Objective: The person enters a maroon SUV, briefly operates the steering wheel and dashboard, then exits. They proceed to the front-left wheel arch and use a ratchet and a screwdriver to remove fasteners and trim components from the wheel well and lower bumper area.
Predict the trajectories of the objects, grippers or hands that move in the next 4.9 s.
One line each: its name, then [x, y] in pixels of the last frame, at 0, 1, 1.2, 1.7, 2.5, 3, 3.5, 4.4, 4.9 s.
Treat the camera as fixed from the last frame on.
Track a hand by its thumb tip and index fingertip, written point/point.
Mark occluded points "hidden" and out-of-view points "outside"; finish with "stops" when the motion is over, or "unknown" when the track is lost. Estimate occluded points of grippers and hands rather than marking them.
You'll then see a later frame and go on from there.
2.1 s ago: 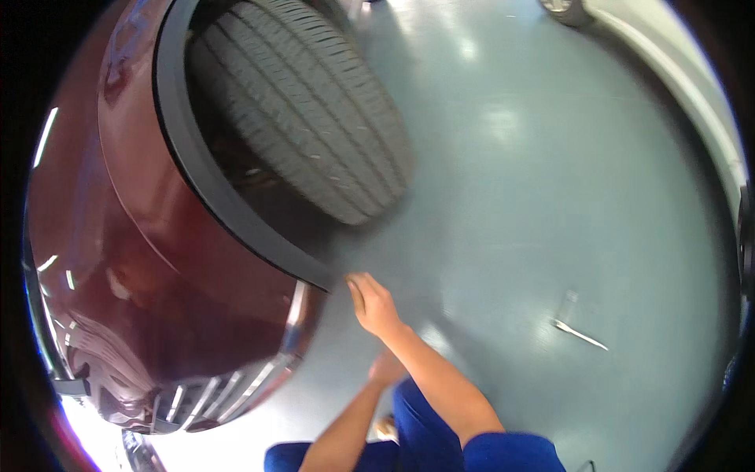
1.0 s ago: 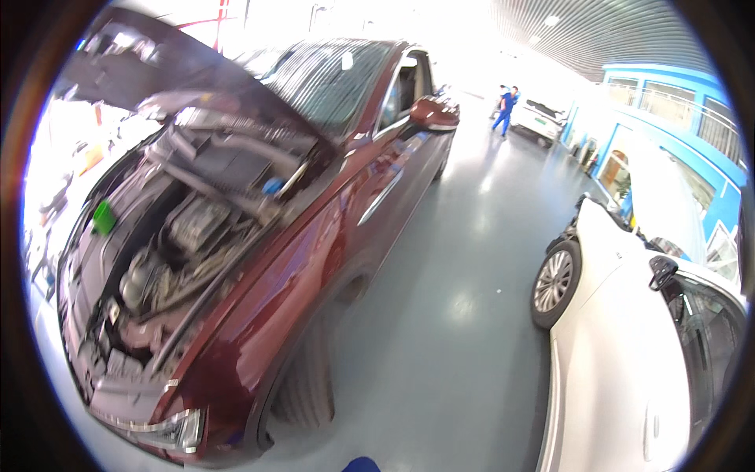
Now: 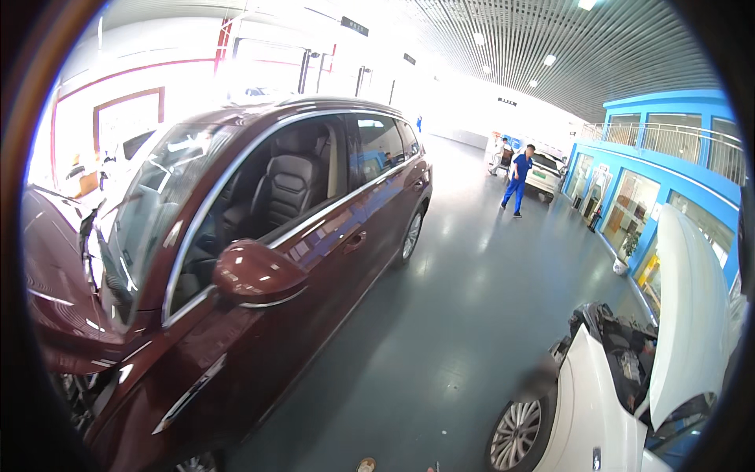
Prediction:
chrome ratchet wrench with extension: hidden hidden hidden hidden [416, 274] [360, 270] [307, 287] [253, 266] [263, 260]
maroon SUV driver's door: [283, 277] [288, 251] [286, 257] [322, 261] [422, 308] [337, 301] stops
left hand: outside [361, 243]/[353, 247] [367, 242]/[361, 243] [393, 247]/[388, 257] [510, 348]/[505, 368] [468, 382]/[465, 390] [305, 264]/[297, 268] [257, 267]/[260, 271] [259, 258]/[264, 257]
right hand: [431, 471]/outside [483, 311]/[483, 316] [479, 298]/[480, 303] [458, 268]/[460, 270] [425, 262]/[426, 263] [361, 256]/[367, 255] [308, 264]/[303, 270] [259, 237]/[256, 246] [248, 234]/[243, 240]

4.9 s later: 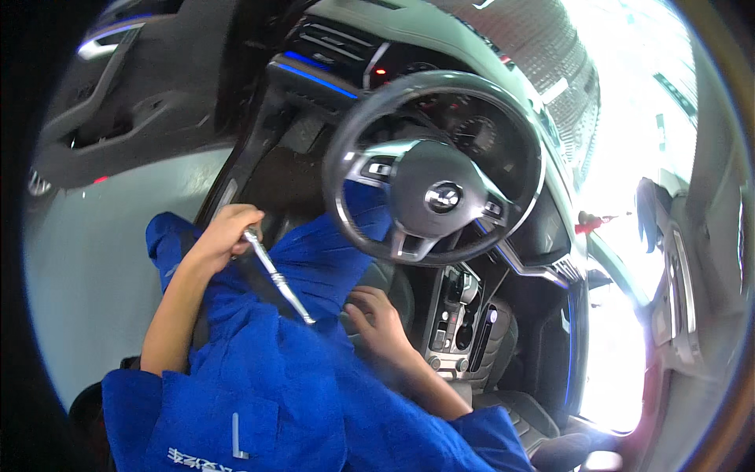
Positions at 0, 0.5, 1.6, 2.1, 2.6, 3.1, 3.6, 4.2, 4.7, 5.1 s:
chrome ratchet wrench with extension: [276, 277] [275, 296] [374, 335] [393, 323] [388, 322] [391, 322] [392, 325] [402, 319] stops
black VW steering wheel: [434, 177] [434, 177] [440, 181] [390, 155] [389, 158] [478, 205] [404, 169] [470, 195] [449, 183] [400, 170]
left hand: [259, 212]/[253, 229] [277, 244]/[267, 252] [338, 163]/[330, 145] [326, 25]/[318, 26] [381, 3]/[357, 5] [550, 175]/[560, 147] [372, 272]/[389, 278] [486, 82]/[506, 52] [543, 211]/[523, 192] [484, 266]/[474, 249]
right hand: [354, 311]/[357, 296] [412, 327]/[429, 318] [372, 336]/[367, 323] [397, 325]/[387, 317] [390, 324]/[380, 319] [393, 324]/[384, 319] [393, 327]/[386, 321] [403, 322]/[398, 319] stops

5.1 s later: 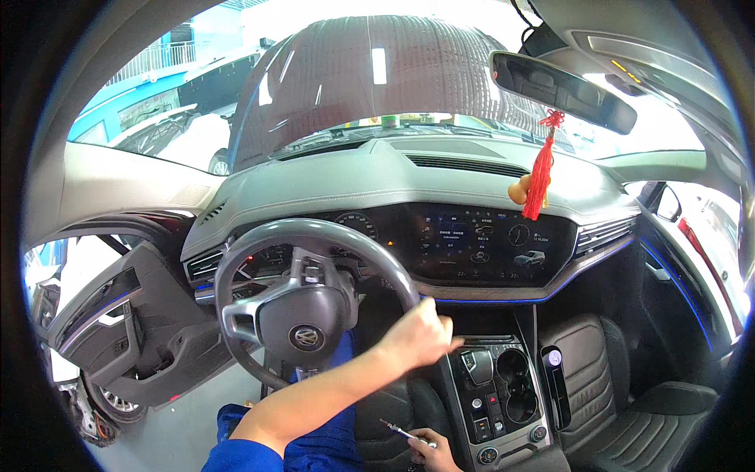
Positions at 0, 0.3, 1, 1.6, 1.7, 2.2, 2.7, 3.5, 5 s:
chrome ratchet wrench with extension: [408, 437] [403, 444] [409, 440] [394, 449] [393, 451] [384, 464] [389, 462] [397, 453] [335, 453]
left hand: [458, 344]/[432, 335] [366, 420]/[363, 416] [223, 241]/[239, 280] [415, 367]/[405, 362] [390, 389]/[386, 379] [283, 395]/[294, 402] [205, 324]/[230, 337] [219, 338]/[237, 345] [324, 459]/[326, 466]
right hand: [409, 438]/[407, 436] [402, 448]/[400, 444] [410, 444]/[407, 442] [391, 454]/[390, 448] [390, 455]/[389, 449] [380, 471]/[382, 461] [384, 466]/[386, 458] [406, 452]/[399, 452] [438, 428]/[466, 403]

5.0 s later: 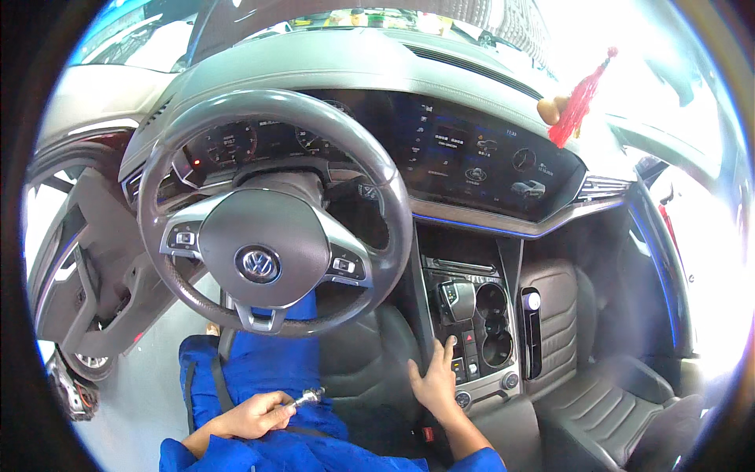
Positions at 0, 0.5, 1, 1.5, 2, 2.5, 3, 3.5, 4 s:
chrome ratchet wrench with extension: [302, 400] [291, 400] [245, 386] [211, 346] [115, 332] [81, 394] [92, 426] hidden hidden
maroon SUV driver's door: [88, 260] [88, 260] [88, 260] [88, 260] [88, 260] [88, 260] hidden [44, 280] hidden
left hand: [292, 409]/[294, 416] [285, 413]/[292, 407] [232, 400]/[250, 398] [202, 358]/[215, 351] [113, 342]/[123, 338] [84, 397]/[90, 397] [91, 428]/[97, 431] unknown
right hand: [410, 365]/[440, 339] [374, 378]/[375, 376] [250, 399]/[247, 365] [214, 354]/[210, 334] [114, 337]/[115, 327] [78, 399]/[77, 392] unknown

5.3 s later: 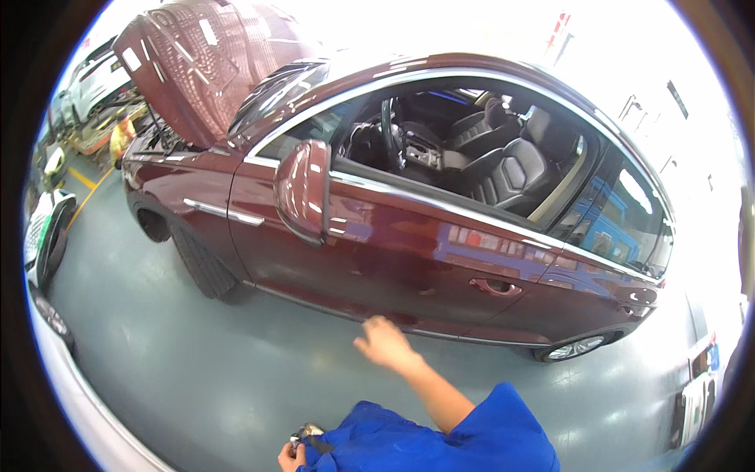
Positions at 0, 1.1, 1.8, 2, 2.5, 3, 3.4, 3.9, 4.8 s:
chrome ratchet wrench with extension: [296, 441] [141, 256] [165, 249] [168, 247] stops
left hand: [302, 442]/[297, 441] [127, 256]/[132, 258] [160, 245]/[162, 243] [163, 240]/[165, 236] stops
right hand: [360, 343]/[370, 326] [137, 257]/[140, 258] [166, 248]/[167, 248] [168, 243]/[169, 243] stops

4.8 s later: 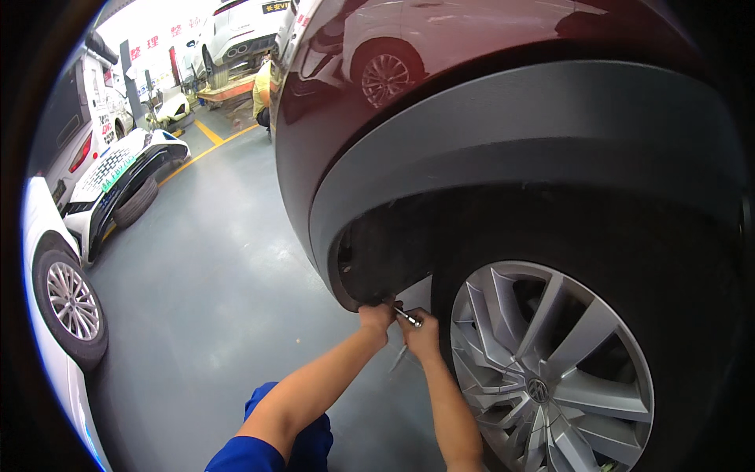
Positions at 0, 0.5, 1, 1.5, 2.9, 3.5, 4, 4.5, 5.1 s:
chrome ratchet wrench with extension: [410, 328] [408, 329] [404, 335] [406, 325] [408, 324] [404, 344] [409, 342] [412, 339] [412, 326]

